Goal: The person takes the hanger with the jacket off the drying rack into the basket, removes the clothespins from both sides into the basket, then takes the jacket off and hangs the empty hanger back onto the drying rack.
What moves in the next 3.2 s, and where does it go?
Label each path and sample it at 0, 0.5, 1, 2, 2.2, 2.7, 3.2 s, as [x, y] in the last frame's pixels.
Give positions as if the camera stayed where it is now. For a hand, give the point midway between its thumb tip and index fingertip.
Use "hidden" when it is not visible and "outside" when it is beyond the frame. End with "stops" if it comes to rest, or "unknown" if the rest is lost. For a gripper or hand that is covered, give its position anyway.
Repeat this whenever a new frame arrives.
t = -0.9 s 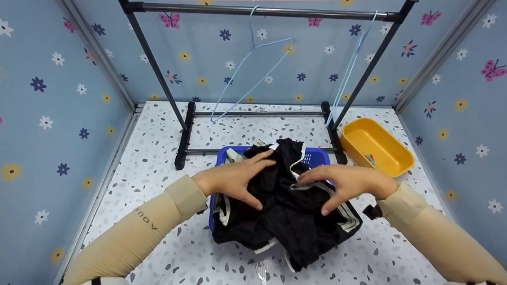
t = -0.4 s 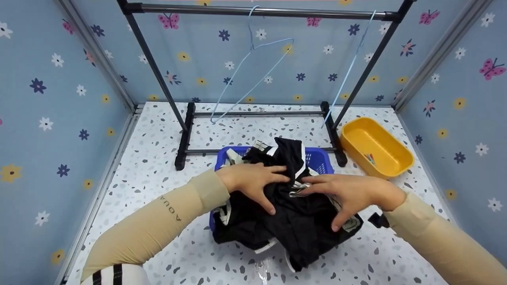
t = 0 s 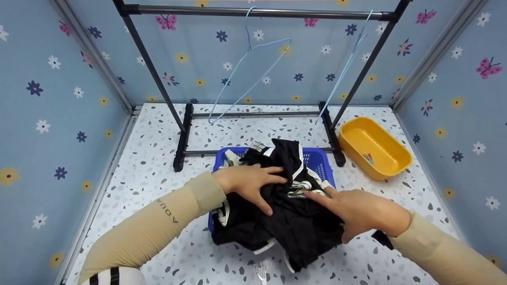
black jacket with white trim: [283, 207] [280, 202] [271, 197] [265, 193] [266, 190] [266, 196] [266, 198]
left hand: [274, 193] [274, 192] [267, 183] [245, 190] [248, 186] [252, 182] [255, 202]
right hand: [315, 211] [305, 165] [285, 148] [276, 172] [276, 172] [281, 178] [280, 197]

